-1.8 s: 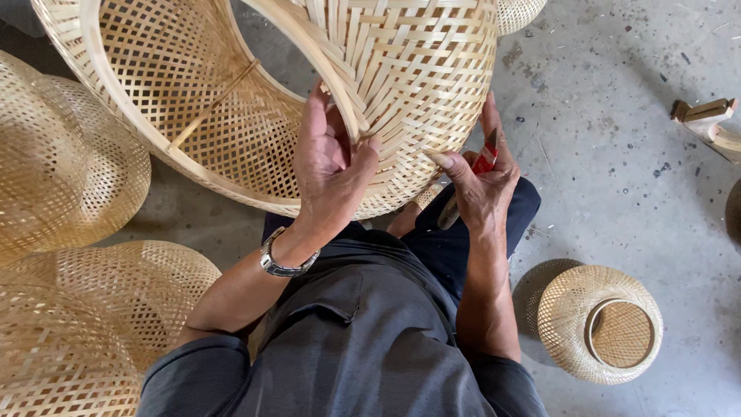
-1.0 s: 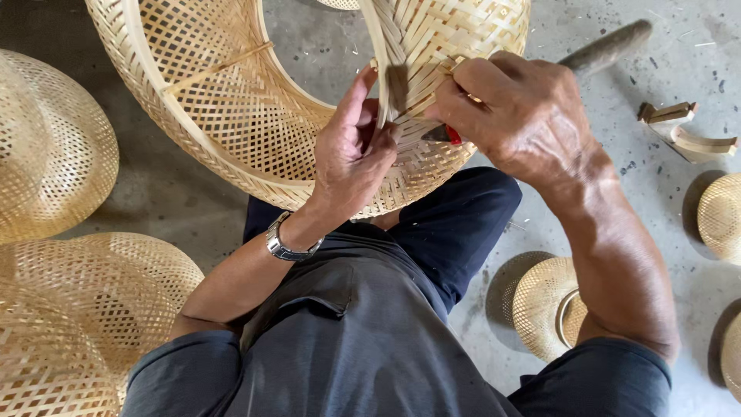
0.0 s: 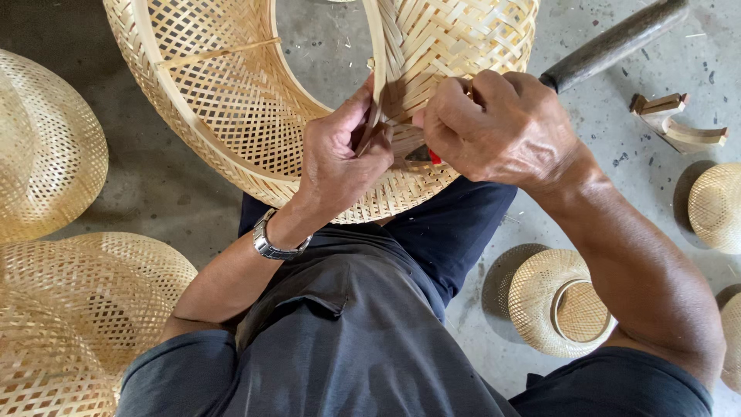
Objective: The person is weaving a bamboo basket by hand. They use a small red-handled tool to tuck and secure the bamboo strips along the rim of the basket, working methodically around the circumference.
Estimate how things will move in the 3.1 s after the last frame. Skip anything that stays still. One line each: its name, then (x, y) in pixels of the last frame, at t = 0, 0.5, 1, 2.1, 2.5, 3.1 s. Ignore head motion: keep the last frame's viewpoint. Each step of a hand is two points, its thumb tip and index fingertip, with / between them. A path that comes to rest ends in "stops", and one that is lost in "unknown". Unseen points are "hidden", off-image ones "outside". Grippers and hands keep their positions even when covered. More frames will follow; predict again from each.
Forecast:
large woven bamboo basket: (322, 83) (323, 83) (326, 84) (338, 77) (338, 46) (348, 63)
knife with red band and long handle: (469, 133) (468, 133) (458, 134) (542, 136) (489, 193) (506, 191)
left hand: (384, 135)/(380, 69) (392, 141)/(387, 79) (391, 139)/(384, 74) outside outside outside
right hand: (426, 111)/(440, 105) (439, 136)/(419, 111) (443, 132)/(415, 116) (516, 141)/(545, 56) (503, 152)/(479, 145) (459, 173)/(486, 143)

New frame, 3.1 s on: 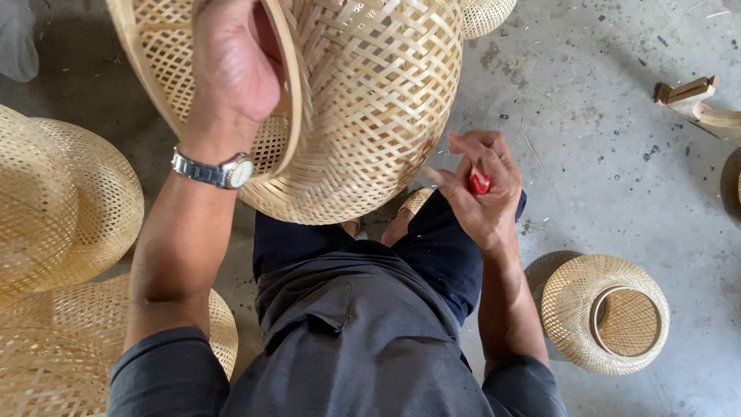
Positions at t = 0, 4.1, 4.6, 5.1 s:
knife with red band and long handle: (478, 185) (410, 157) (407, 151) (477, 181)
right hand: (432, 175)/(451, 142) (365, 167)/(373, 127) (366, 165)/(378, 126) (444, 152)/(459, 132)

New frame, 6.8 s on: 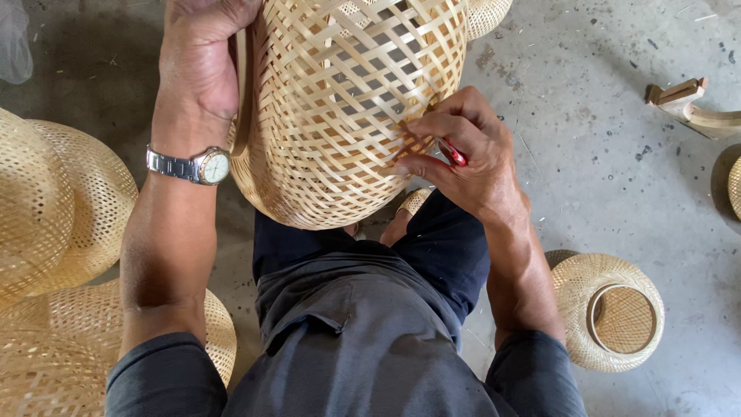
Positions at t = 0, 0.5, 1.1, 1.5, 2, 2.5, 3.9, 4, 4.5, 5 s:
large woven bamboo basket: (330, 93) (324, 88) (258, 67) (258, 65) (227, 59) (227, 60) (209, 56) (210, 56) (220, 60) (231, 70)
knife with red band and long handle: (457, 156) (487, 146) (437, 146) (441, 136) (440, 165) (408, 97) (437, 104) (420, 105) (418, 119) (455, 145)
left hand: (252, 4)/outside outside (261, 13)/(275, 36) (275, 24)/(284, 2) (280, 38)/(286, 9) (292, 63)/(287, 28) (272, 71)/(269, 38) (279, 75)/(281, 46) (331, 97)/(271, 43) (348, 97)/(293, 27)
right hand: (397, 170)/(411, 126) (436, 128)/(463, 96) (397, 134)/(437, 79) (400, 124)/(438, 75) (453, 104)/(438, 90) (381, 99)/(414, 41) (420, 106)/(440, 61) (401, 107)/(424, 55) (405, 120)/(407, 68) (416, 136)/(443, 87)

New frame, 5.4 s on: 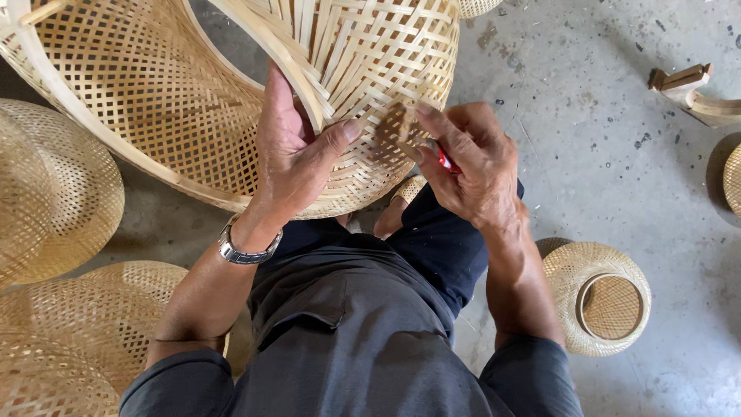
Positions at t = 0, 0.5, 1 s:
knife with red band and long handle: (449, 162) (448, 141) (439, 133)
right hand: (414, 145)/(424, 107) (420, 127)/(405, 109) (410, 127)/(397, 105)

